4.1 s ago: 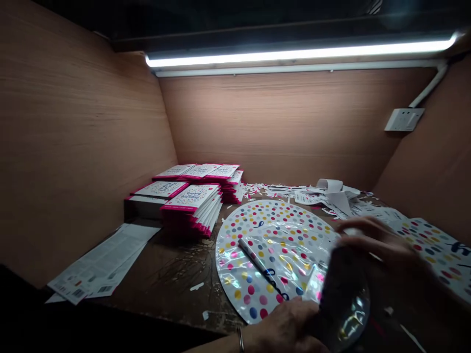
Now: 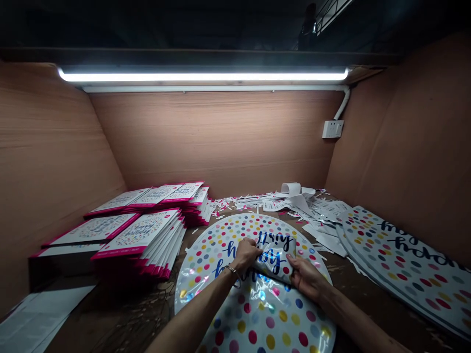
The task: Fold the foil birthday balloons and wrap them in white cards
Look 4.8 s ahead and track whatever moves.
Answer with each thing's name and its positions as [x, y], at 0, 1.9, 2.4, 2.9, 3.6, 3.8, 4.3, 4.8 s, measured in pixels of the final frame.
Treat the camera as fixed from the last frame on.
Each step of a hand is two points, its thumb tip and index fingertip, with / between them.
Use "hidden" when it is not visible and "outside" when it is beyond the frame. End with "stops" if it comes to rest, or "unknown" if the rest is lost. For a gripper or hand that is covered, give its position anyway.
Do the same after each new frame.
polka-dot foil birthday balloon: [275, 257] hidden hidden [329, 280] [334, 291] [334, 291] [326, 303] [310, 294]
white card sleeve with pink-edged front: [40, 320] outside [168, 332] [254, 323] [255, 310] [255, 311] [251, 311] [250, 306]
left hand: [264, 246]/[261, 250] outside outside outside/[288, 350] outside/[296, 342] outside/[295, 342] outside/[304, 336] [312, 349]/[305, 340]

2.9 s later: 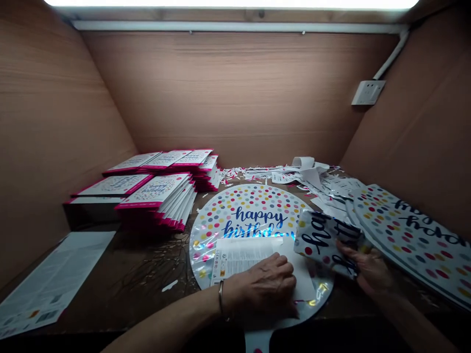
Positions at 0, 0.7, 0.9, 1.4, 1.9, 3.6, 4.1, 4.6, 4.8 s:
polka-dot foil birthday balloon: [329, 242] [333, 251] [333, 251] [323, 260] [309, 252] hidden hidden hidden hidden
white card sleeve with pink-edged front: [258, 267] [259, 258] [259, 259] [256, 259] [254, 255] [251, 254] [252, 252] [254, 258] [264, 264]
left hand: [300, 321]/[285, 289] [309, 299]/[292, 284] [308, 302]/[290, 284] [314, 309]/[299, 281] [306, 290]/[300, 283] [238, 255]/[241, 234] [238, 255]/[241, 234] [246, 258]/[246, 236] [260, 264]/[258, 239]
right hand: [336, 242]/[337, 238] [337, 252]/[338, 248] [337, 251]/[338, 249] [323, 257]/[331, 261] [313, 245]/[321, 251] [266, 273]/[259, 271] unknown

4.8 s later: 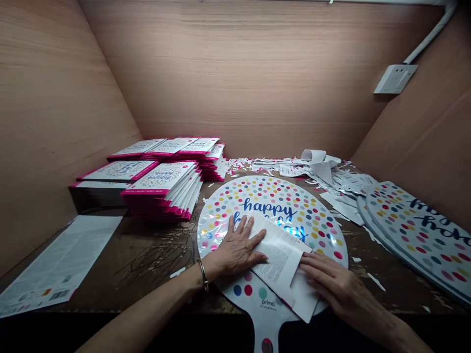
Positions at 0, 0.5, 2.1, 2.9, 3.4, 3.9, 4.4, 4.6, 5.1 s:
white card sleeve with pink-edged front: [274, 257] [278, 249] [286, 263] [279, 250] [276, 253] [275, 246] [274, 269] [283, 255] [324, 248]
left hand: [267, 257]/[265, 232] [305, 293]/[299, 249] [300, 274]/[291, 278] [277, 280]/[278, 289] outside/[298, 288] outside/[296, 275] [276, 337]/[285, 330] [281, 322]/[296, 306] [316, 233]/[315, 243]
right hand: [310, 281]/[294, 267] [315, 265]/[307, 264] [379, 344]/[361, 314] [310, 274]/[312, 281] [315, 277]/[303, 275] [297, 297]/[287, 267] [324, 337]/[300, 319] [318, 316]/[303, 291] [374, 249]/[352, 235]

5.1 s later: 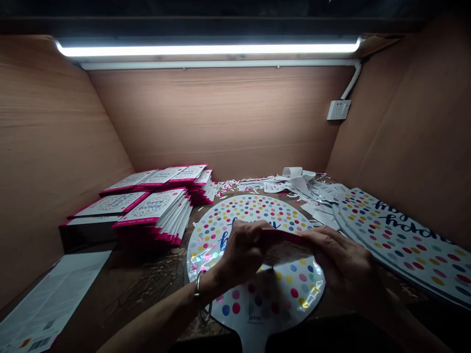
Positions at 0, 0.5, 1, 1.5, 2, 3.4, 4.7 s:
white card sleeve with pink-edged front: [283, 250] [262, 275] [254, 293] [245, 291] [240, 244] hidden hidden
polka-dot foil birthday balloon: [255, 253] [255, 253] [255, 253] [255, 253] [255, 253] [260, 247] [265, 242]
left hand: [277, 239]/[279, 248] [281, 234]/[293, 233] [271, 249]/[278, 245] [254, 243]/[256, 241] [232, 295]/[240, 259] [237, 346]/[245, 283] [245, 323]/[246, 278]
right hand: [317, 245]/[298, 236] [300, 238]/[280, 228] [290, 259]/[273, 247] unknown

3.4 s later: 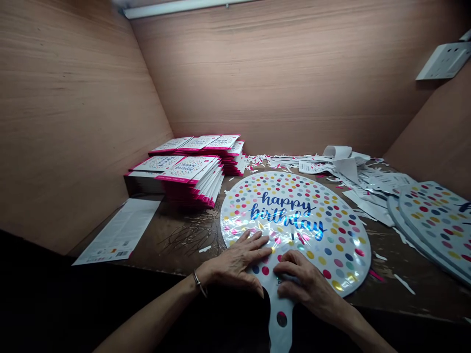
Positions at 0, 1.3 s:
left hand: [265, 297]/[274, 250] [273, 282]/[274, 246]
right hand: [280, 286]/[275, 281] [278, 253]/[272, 256]

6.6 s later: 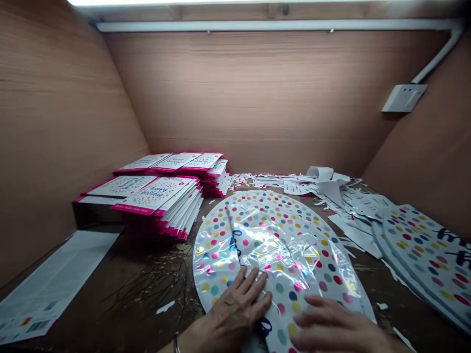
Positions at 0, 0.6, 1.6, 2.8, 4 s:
polka-dot foil birthday balloon: [283, 270] [285, 256] [279, 236] [278, 235] [270, 263]
left hand: [259, 316]/[272, 299] [246, 247]/[250, 260] [239, 230]/[235, 239] [245, 203]/[244, 207] [240, 264]/[234, 263]

